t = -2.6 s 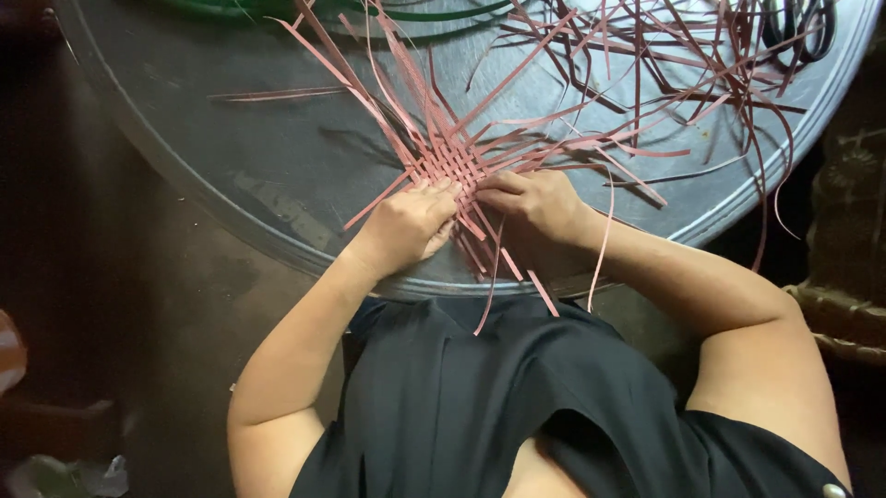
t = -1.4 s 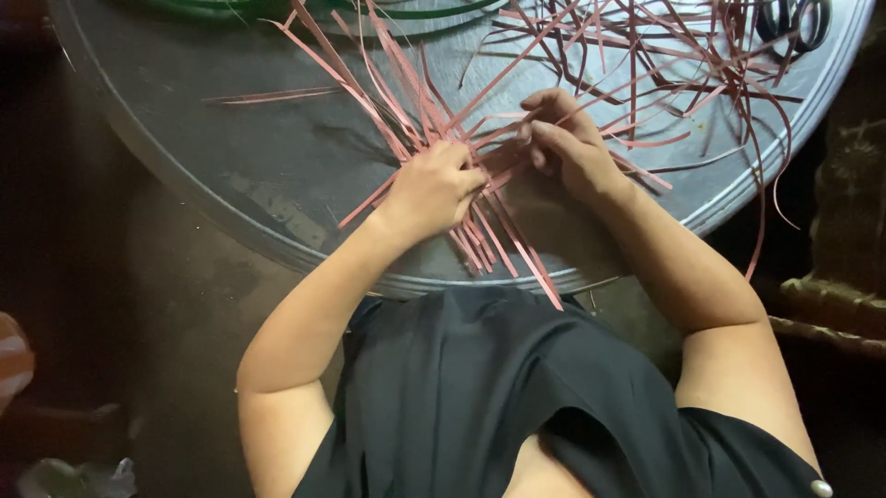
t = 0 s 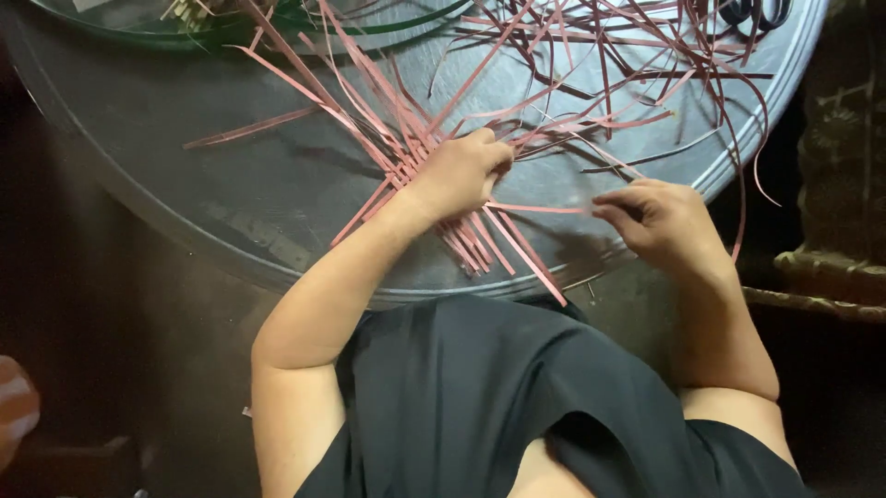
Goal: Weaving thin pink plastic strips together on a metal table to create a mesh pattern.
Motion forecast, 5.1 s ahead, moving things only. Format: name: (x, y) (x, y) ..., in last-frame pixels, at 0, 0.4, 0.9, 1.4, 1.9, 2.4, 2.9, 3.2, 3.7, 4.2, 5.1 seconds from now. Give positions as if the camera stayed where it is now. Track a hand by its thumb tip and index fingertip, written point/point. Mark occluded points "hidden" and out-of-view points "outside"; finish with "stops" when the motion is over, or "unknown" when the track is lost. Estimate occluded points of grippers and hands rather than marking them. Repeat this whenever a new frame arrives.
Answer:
long thin pink plastic strip: (595, 212) (595, 230) (624, 180) (595, 184) (626, 176) (554, 197) (712, 250) (587, 228) (594, 229) (553, 211) (565, 214)
left hand: (497, 174)/(505, 165) (500, 177)/(497, 174) (501, 176)/(511, 163) (495, 176)/(505, 165) (489, 178)/(497, 177) (466, 172)/(500, 180) (478, 174)/(505, 172) (505, 169)/(508, 162) (480, 171)/(497, 173) (469, 149)/(485, 138) (490, 157)/(497, 151)
right hand: (600, 210)/(597, 201) (598, 236)/(598, 235) (621, 195)/(624, 198) (598, 191)/(600, 188) (635, 171)/(634, 175) (546, 208)/(550, 208) (707, 207)/(707, 179) (587, 242)/(574, 213) (594, 240)/(582, 219) (554, 223)/(546, 202) (566, 228)/(560, 210)

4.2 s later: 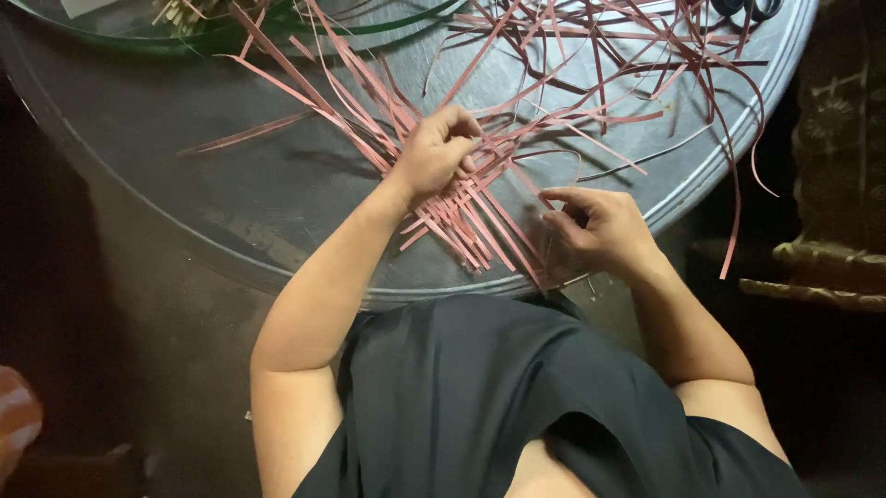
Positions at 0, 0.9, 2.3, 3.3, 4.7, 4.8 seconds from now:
left hand: (465, 147)/(481, 136) (487, 155)/(493, 148) (498, 149)/(497, 144) (482, 146)/(493, 138) (476, 118)/(477, 124) (475, 122)/(477, 125)
right hand: (552, 219)/(544, 198) (564, 224)/(558, 206) (569, 215)/(562, 197) (571, 216)/(561, 201) (555, 206)/(546, 196) (555, 208)/(546, 197)

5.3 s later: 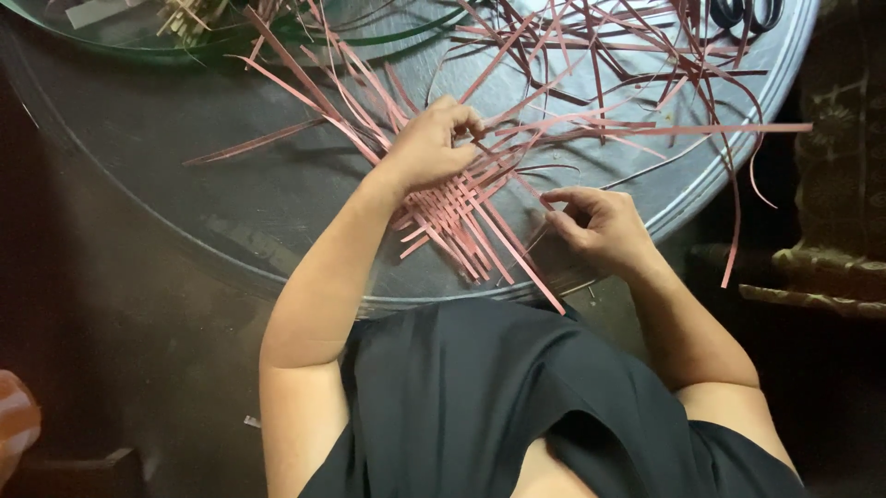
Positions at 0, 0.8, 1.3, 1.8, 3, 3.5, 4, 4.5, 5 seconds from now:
long thin pink plastic strip: (547, 206) (541, 206) (520, 186) (515, 182) (508, 179) (508, 197) (525, 210) (524, 164) (530, 157)
left hand: (468, 151)/(480, 140) (449, 142)/(476, 140) (433, 108)/(448, 93) (442, 96)/(442, 89) (436, 124)/(438, 117) (442, 124)/(444, 121) (441, 124)/(446, 119) (435, 117)/(461, 107) (443, 119)/(461, 103)
right hand: (553, 217)/(546, 201) (549, 215)/(539, 198) (518, 197)/(519, 184) (513, 189)/(513, 179) (512, 188)/(503, 178) (505, 214)/(520, 178) (531, 217)/(531, 209) (526, 167)/(538, 191) (532, 164)/(533, 155)

